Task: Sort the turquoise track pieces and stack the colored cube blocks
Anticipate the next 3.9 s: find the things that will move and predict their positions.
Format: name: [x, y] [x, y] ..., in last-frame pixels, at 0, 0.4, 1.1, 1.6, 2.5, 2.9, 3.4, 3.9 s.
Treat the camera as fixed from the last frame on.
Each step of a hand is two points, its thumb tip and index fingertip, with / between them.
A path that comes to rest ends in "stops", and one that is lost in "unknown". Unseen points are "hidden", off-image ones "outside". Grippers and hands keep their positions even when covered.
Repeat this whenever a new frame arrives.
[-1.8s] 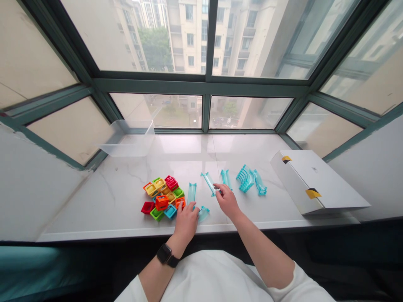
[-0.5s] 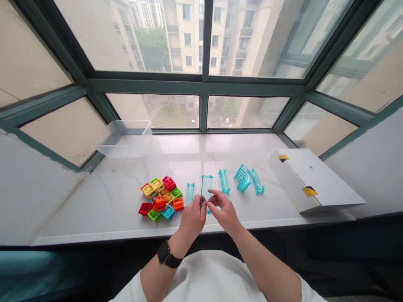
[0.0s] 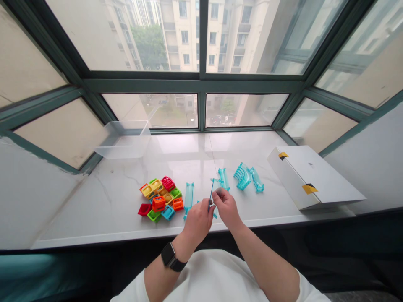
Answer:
straight turquoise track piece: [214, 190] [215, 193] [201, 190] [198, 200] [225, 185] [227, 175] [224, 177] [224, 177]
left hand: [212, 206]/[211, 207] [213, 209]/[214, 210] [201, 193]/[199, 209] [194, 185]/[196, 205] [213, 186]/[215, 193] [224, 188]/[224, 186] stops
right hand: [213, 192]/[214, 199] [217, 181]/[215, 200] [204, 208]/[200, 208] [209, 218]/[200, 207] [229, 201]/[225, 200] [232, 188]/[227, 186] stops

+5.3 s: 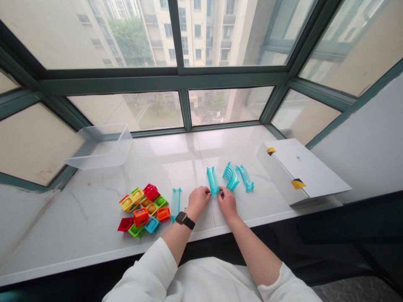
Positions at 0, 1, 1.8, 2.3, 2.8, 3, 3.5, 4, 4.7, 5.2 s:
curved turquoise track piece: hidden hidden hidden hidden [181, 222] [184, 219] [197, 215] [203, 206] [202, 205] [198, 200]
left hand: [209, 194]/[210, 194] [209, 193]/[210, 194] [209, 194]/[209, 195] [200, 197]/[201, 198] [172, 222]/[174, 212] [182, 225]/[184, 211] [189, 223]/[188, 212] [200, 210]/[200, 213] [200, 212]/[202, 214] [197, 208]/[197, 212]
right hand: [220, 194]/[218, 187] [220, 194]/[216, 189] [220, 194]/[216, 190] [222, 199]/[220, 192] [192, 223]/[185, 219] [193, 220]/[187, 222] [208, 214]/[203, 216] [212, 210]/[209, 199] [209, 214]/[201, 198] [208, 218]/[197, 205]

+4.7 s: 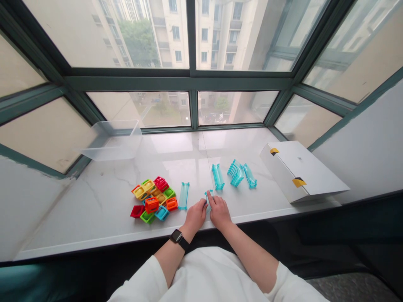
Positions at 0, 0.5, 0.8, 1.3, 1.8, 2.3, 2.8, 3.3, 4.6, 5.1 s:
curved turquoise track piece: [207, 198] [204, 193] [203, 194] [202, 192] [239, 165] [241, 166] [241, 166] [241, 166] [240, 166] [240, 170]
left hand: [206, 204]/[207, 206] [203, 200]/[203, 204] [201, 200]/[203, 203] [201, 200]/[202, 199] [203, 201]/[206, 201] [203, 201]/[207, 203] [204, 201]/[207, 203] stops
right hand: [213, 206]/[207, 191] [213, 210]/[203, 197] [206, 214]/[202, 201] [209, 208]/[204, 206] [244, 181]/[240, 178] [245, 176]/[242, 173] [244, 176]/[240, 173] [244, 177]/[240, 173] [244, 178]/[242, 172] [220, 205]/[216, 203]

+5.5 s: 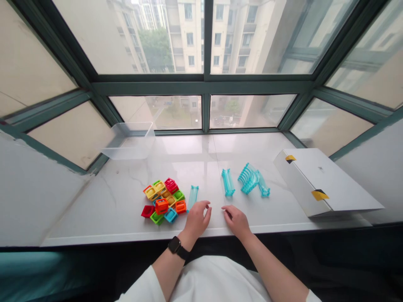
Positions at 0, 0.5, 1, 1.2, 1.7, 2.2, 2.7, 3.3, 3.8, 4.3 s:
straight turquoise track piece: [193, 197] [196, 195] [212, 206] [206, 205] [205, 200] [205, 201] [205, 201] [209, 198] [211, 196] [220, 190]
left hand: [210, 208]/[211, 206] [198, 205]/[199, 206] [206, 211]/[212, 208] [203, 207]/[205, 197] [206, 202]/[203, 196] [209, 201]/[207, 206] [205, 196]/[207, 204] [204, 200]/[205, 202] [209, 207]/[211, 204] [220, 206]/[221, 202]
right hand: [227, 212]/[222, 209] [227, 212]/[222, 211] [226, 211]/[222, 211] [226, 211]/[222, 211] [209, 214]/[210, 211] [212, 212]/[212, 215] [213, 212]/[212, 214] [215, 209]/[214, 212] [216, 208]/[215, 211] [225, 208]/[223, 205]

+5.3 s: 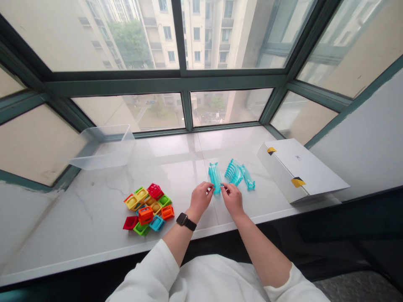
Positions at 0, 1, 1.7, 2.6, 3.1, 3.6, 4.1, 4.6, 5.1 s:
pile of colored cube blocks: [148, 207] [148, 207] [148, 207] [148, 207] [150, 209] [160, 206] [177, 203] [183, 202] [180, 203]
orange cube block: [145, 216] [145, 216] [145, 216] [147, 215] [148, 215] [158, 213] [176, 210] [182, 210] [182, 209]
red cube block: [130, 223] [130, 223] [130, 223] [133, 225] [134, 226] [148, 227] [162, 229] [167, 227] [164, 226]
orange cube block: [167, 212] [167, 212] [167, 212] [167, 212] [168, 213] [176, 210] [194, 207] [200, 206] [200, 207]
left hand: [214, 188]/[215, 188] [214, 189]/[214, 189] [213, 190]/[214, 189] [146, 205]/[146, 201] [148, 196]/[144, 188] [154, 194]/[151, 188] [172, 191]/[169, 185] [177, 190]/[174, 183] [159, 222]/[154, 213]
right hand: [222, 187]/[220, 185] [223, 186]/[221, 184] [223, 188]/[223, 183] [220, 206]/[217, 206] stops

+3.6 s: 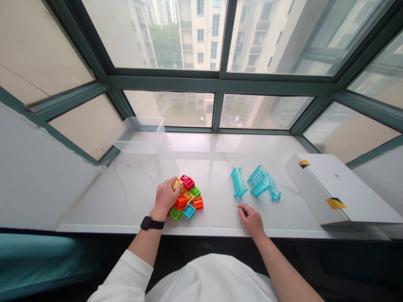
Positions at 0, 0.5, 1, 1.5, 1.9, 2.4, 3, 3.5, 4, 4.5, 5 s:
pile of colored cube blocks: [183, 196] [199, 197] [205, 197] stops
orange cube block: [181, 202] [198, 203] [204, 204] [204, 204] [204, 204] [204, 204] [204, 204] [216, 196] [238, 205] [220, 212] [222, 208]
red cube block: [172, 213] [184, 218] [189, 216] [187, 215] [185, 212] [186, 204] [191, 205] stops
orange cube block: [198, 203] [214, 204] [220, 205] stops
left hand: [180, 184]/[178, 178] [196, 185]/[194, 179] [202, 185]/[199, 178] [183, 211]/[179, 201] [190, 216]/[187, 206] [187, 206]/[184, 198] [196, 214]/[195, 202] [197, 214]/[197, 202] [196, 214]/[195, 203] [219, 216]/[220, 204] [219, 215]/[220, 199]
right hand: [240, 209]/[238, 209] [240, 209]/[237, 208] [240, 209]/[237, 208] [240, 209]/[236, 208] [224, 214]/[222, 203] [224, 213]/[219, 204] [207, 214]/[207, 200] [214, 203]/[219, 194] [234, 210]/[242, 207] [226, 220]/[227, 213] [227, 217]/[228, 207]

